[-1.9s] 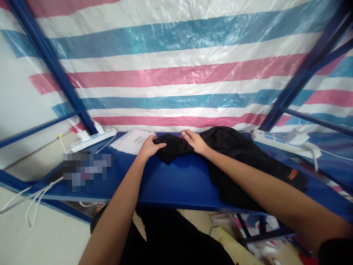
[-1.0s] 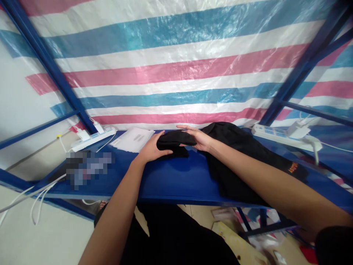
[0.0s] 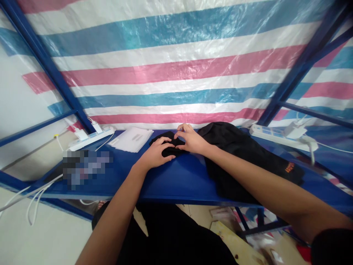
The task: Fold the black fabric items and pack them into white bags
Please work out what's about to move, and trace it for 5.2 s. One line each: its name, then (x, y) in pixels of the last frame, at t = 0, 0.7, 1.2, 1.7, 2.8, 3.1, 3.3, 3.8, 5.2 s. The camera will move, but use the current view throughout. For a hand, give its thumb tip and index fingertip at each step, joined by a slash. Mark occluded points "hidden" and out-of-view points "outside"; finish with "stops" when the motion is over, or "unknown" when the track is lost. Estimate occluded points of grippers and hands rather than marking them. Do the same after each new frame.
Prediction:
left hand: (175, 157)/(177, 149) (174, 153)/(176, 138) (167, 144)/(171, 138) (169, 141)/(168, 144) (173, 145)/(170, 143) (171, 142)/(166, 147) (168, 139)/(165, 146) (171, 152)/(172, 137) (138, 140)/(138, 143)
right hand: (177, 147)/(174, 141) (181, 144)/(178, 142) (176, 148)/(172, 140) (177, 142)/(176, 144) (175, 140)/(176, 142) (174, 141)/(170, 138) (175, 155)/(169, 141) (174, 148)/(171, 138) (174, 144)/(174, 133)

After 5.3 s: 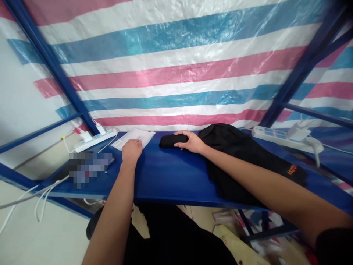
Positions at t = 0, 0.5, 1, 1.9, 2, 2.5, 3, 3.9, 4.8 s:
black fabric item: (172, 141) (172, 142) (170, 137) (173, 131) (170, 134) (173, 139) (171, 144) stops
translucent white bag: (134, 138) (134, 138) (141, 135) (149, 136) (151, 138) (164, 144) (158, 145) (160, 145) (167, 143)
left hand: (139, 141)/(140, 143) (141, 142)/(139, 144) (140, 138)/(140, 131) (151, 139)/(151, 131) (154, 141)/(154, 130) (165, 146)/(169, 129) (167, 151)/(166, 133) (164, 149)/(165, 134) (162, 140)/(166, 138)
right hand: (174, 146)/(174, 135) (174, 146)/(174, 135) (174, 140)/(177, 131) (174, 137)/(181, 126) (172, 142)/(177, 129) (173, 145)/(169, 136) (171, 149)/(167, 139) (174, 146)/(166, 139) (169, 151)/(167, 138)

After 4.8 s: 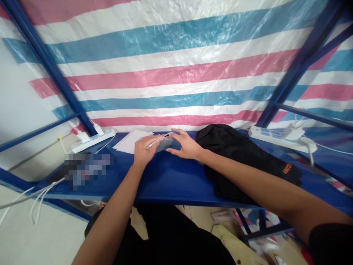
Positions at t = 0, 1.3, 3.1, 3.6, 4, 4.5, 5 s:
black fabric item with orange logo: (243, 155) (243, 155) (243, 155) (243, 155) (243, 155) (232, 162) (171, 160)
translucent white bag: (165, 144) (167, 150) (99, 134) (97, 137) stops
left hand: (160, 140)/(164, 138) (167, 145)/(175, 141) (151, 146)/(153, 141) (149, 144)/(152, 139) (146, 145)/(149, 142) (148, 142)/(150, 139) (159, 145)/(153, 131)
right hand: (167, 151)/(166, 139) (168, 150)/(164, 148) (111, 120)/(114, 124) (118, 127)/(118, 121) unknown

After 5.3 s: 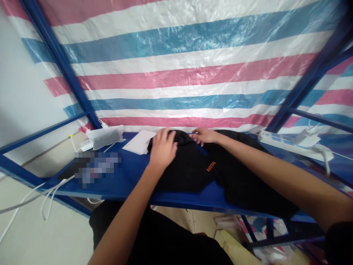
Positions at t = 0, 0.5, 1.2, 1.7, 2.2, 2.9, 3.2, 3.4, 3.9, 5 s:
black fabric item with orange logo: (185, 163) (182, 158) (168, 164) (171, 166) (169, 158) (166, 153) (170, 144) (176, 140) (169, 145) (173, 144)
left hand: (177, 146)/(177, 136) (214, 171)/(222, 168) (151, 170)/(146, 171) (172, 211)/(187, 187) (167, 150)/(168, 139) (165, 142)/(166, 139) (154, 130)/(166, 136) (163, 136)/(169, 135) (170, 148)/(166, 140) (168, 146)/(169, 145)
right hand: (188, 136)/(190, 135) (193, 137)/(189, 127) (171, 135)/(167, 133) (177, 130)/(175, 134) (179, 131)/(179, 134) (172, 165)/(168, 156) (174, 138)/(170, 135) (177, 125)/(178, 127) (174, 160)/(173, 150) (178, 152)/(171, 144)

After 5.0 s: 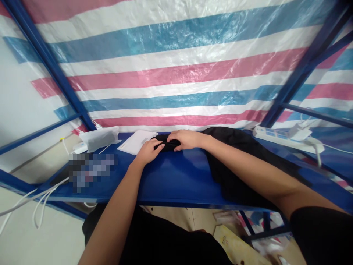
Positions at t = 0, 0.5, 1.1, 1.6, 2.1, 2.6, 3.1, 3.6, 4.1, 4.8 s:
black fabric item with orange logo: (168, 143) (170, 144) (168, 143) (171, 144) (170, 145) (172, 147) (172, 144) (171, 142) (167, 141) (171, 130)
left hand: (164, 145)/(166, 144) (164, 144)/(164, 144) (161, 145)/(163, 145) (167, 150)/(167, 144) (169, 147)/(168, 148) (171, 150)/(172, 143) (167, 152)/(169, 135) (167, 152)/(164, 133) (165, 150)/(159, 135) (146, 142)/(147, 144)
right hand: (175, 151)/(167, 143) (175, 143)/(172, 142) (177, 146)/(171, 145) (174, 142)/(172, 142) (173, 150)/(171, 146) (172, 143)/(170, 141) (175, 149)/(170, 144) (176, 147)/(169, 137) (173, 148)/(164, 135) (176, 134)/(177, 126)

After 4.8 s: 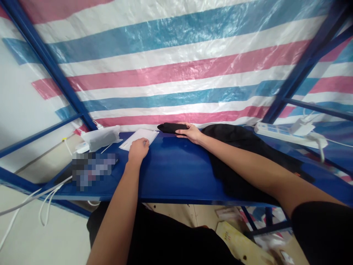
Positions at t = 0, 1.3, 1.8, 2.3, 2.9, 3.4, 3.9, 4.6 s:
black fabric item with orange logo: (172, 128) (172, 129) (171, 128) (156, 132) (163, 137) (162, 131) (168, 137) (165, 137)
translucent white bag: (139, 138) (143, 138) (146, 137) (151, 141) (157, 124) (156, 131) (159, 138) (160, 138)
left hand: (148, 141)/(149, 142) (145, 140)/(147, 135) (145, 136)/(147, 139) (154, 142)/(148, 129) (160, 145)/(162, 130) (165, 144)/(151, 122) (165, 145)/(163, 131) (165, 142)/(164, 132)
right hand: (177, 132)/(178, 124) (176, 132)/(177, 125) (176, 131)/(177, 123) (168, 139)/(159, 139) (167, 143)/(160, 147) (172, 136)/(163, 133) (167, 143)/(160, 137) (167, 140)/(166, 135)

